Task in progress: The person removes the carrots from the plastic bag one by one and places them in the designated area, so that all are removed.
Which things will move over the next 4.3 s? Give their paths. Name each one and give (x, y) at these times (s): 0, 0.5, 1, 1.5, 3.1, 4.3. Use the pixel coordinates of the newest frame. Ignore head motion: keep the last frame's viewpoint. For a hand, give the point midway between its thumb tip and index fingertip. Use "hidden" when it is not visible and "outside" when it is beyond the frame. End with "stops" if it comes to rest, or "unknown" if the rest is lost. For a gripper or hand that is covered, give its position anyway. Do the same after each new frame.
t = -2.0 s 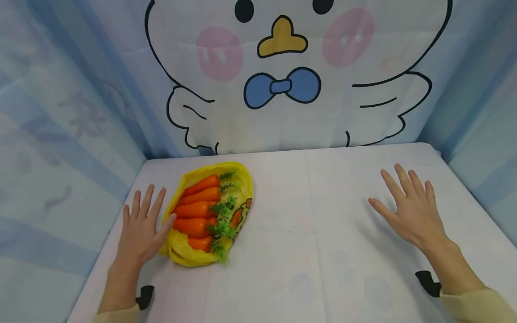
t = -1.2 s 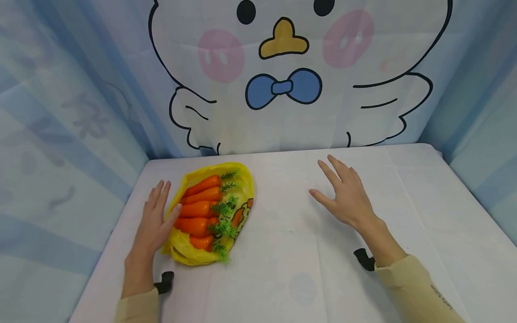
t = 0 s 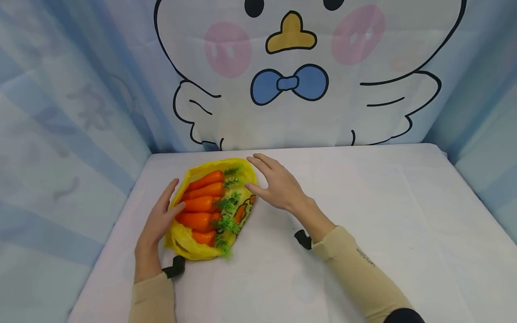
orange carrot with green top: (200, 205) (200, 205) (200, 205) (200, 205) (198, 198) (267, 165)
right hand: (250, 171) (233, 177) (214, 188) (200, 193) (207, 197) (281, 166)

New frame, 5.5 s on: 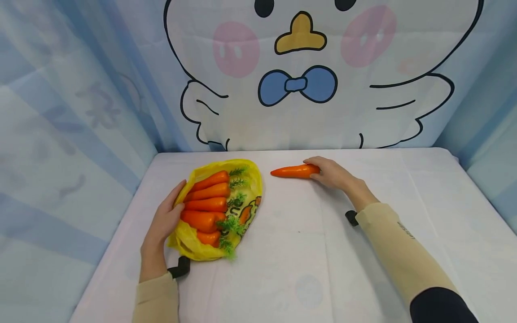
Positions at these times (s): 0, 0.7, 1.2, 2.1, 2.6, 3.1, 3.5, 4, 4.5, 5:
orange carrot with green top: (200, 221) (200, 221) (200, 221) (200, 221) (200, 221) (200, 221) (195, 220) (195, 221) (198, 215) (207, 205)
right hand: (308, 169) (305, 165) (280, 164) (214, 191) (203, 207) (199, 217) (199, 222) (201, 224) (205, 215) (218, 205)

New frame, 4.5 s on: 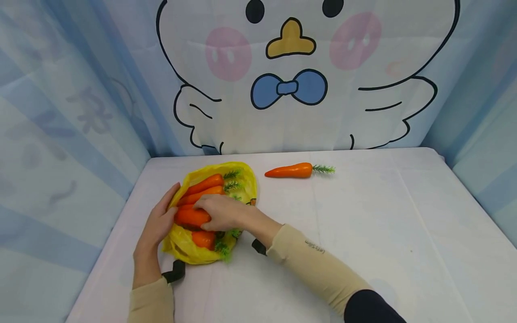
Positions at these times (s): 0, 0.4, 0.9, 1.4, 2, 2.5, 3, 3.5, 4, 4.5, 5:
orange carrot with green top: (192, 217) (202, 207) (222, 196) (242, 186) (272, 181) (285, 183) (289, 187) (292, 184) (289, 182) stops
right hand: (200, 218) (213, 208) (231, 197) (251, 189) (281, 183) (293, 185) (297, 188) (301, 186) (300, 183) (296, 182) (281, 178)

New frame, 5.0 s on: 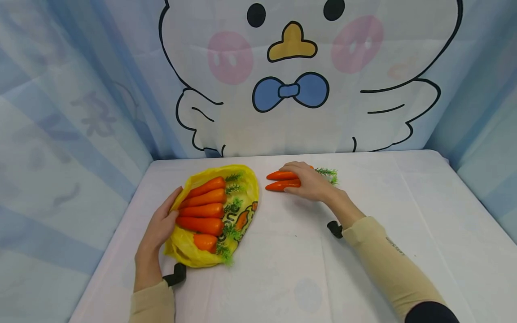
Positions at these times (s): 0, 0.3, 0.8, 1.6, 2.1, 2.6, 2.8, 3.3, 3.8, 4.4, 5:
orange carrot with green top: (202, 225) (202, 225) (202, 225) (202, 225) (202, 225) (199, 224) (199, 224) (199, 225) (202, 218) (220, 203) (247, 193)
right hand: (283, 181) (267, 182) (237, 191) (207, 215) (204, 227) (207, 226) (208, 225) (211, 225) (216, 217) (233, 203) (260, 194)

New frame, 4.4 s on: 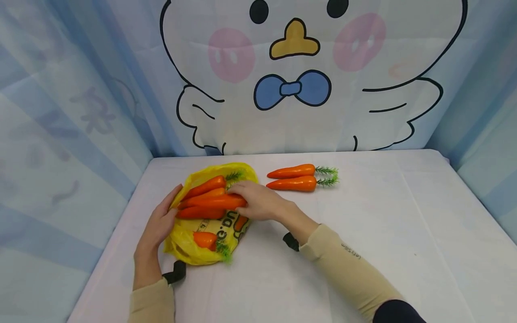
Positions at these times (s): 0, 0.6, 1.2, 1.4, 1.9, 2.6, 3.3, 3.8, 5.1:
orange carrot with green top: (221, 202) (248, 192) (273, 191) (279, 192) (287, 196) (295, 200) stops
right hand: (234, 202) (261, 193) (285, 192) (290, 192) (297, 196) (302, 200) (307, 196) (306, 195) (245, 193)

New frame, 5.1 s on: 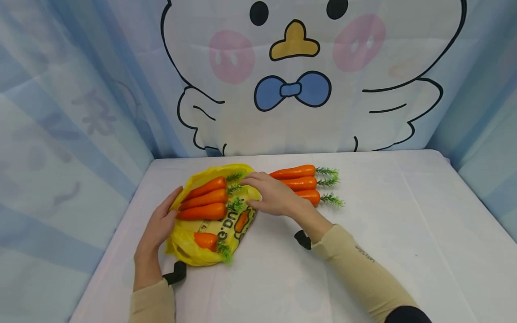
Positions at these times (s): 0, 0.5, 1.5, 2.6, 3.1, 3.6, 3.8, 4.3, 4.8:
orange carrot with green top: (205, 240) (205, 240) (205, 240) (201, 237) (206, 231) (217, 222) (224, 218) (244, 212) (263, 211)
right hand: (245, 193) (220, 206) (201, 235) (205, 238) (211, 231) (230, 222) (237, 219) (255, 214) (273, 213)

